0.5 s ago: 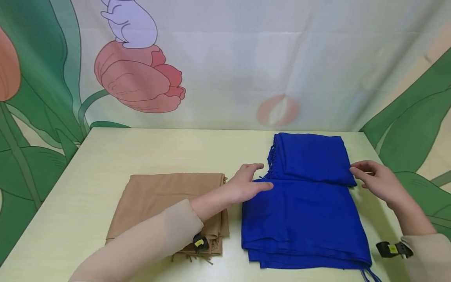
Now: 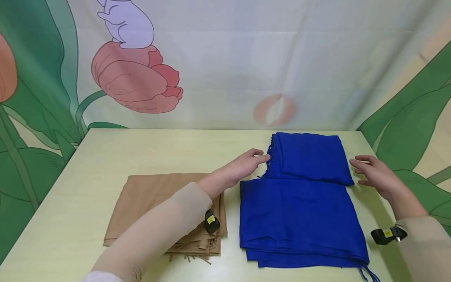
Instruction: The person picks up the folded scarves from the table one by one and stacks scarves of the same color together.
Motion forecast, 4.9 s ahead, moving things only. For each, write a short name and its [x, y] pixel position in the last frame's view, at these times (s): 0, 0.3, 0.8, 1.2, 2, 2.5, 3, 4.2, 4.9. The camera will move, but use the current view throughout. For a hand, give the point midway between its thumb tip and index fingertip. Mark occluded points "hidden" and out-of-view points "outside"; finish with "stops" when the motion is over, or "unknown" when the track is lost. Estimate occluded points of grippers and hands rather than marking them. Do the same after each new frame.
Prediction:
folded blue fringed scarf: [309, 157] [309, 157] [309, 157] [310, 157] [310, 157] [311, 157] [309, 156] [310, 150] [313, 148]
left hand: [257, 153] [262, 154] [260, 149] [264, 147] [269, 149] [270, 148] [268, 148] [273, 139] [275, 136]
right hand: [334, 155] [332, 153] [328, 153] [324, 155] [323, 153] [321, 153] [320, 148] [319, 137] [323, 133]

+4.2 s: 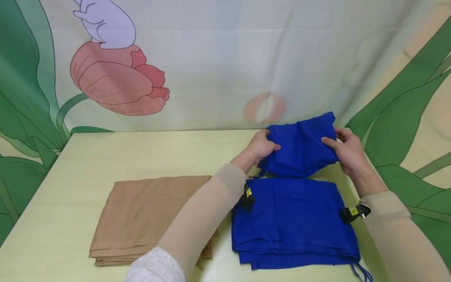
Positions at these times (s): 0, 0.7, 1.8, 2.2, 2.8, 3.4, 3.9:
folded blue fringed scarf: [300, 147] [302, 145] [288, 139] [283, 141] [268, 153] [254, 158] [253, 173]
left hand: [264, 138] [265, 134] [253, 140] [249, 145] [231, 154] [216, 154] [215, 161]
right hand: [308, 134] [311, 130] [294, 117] [287, 117] [273, 130] [263, 134] [265, 150]

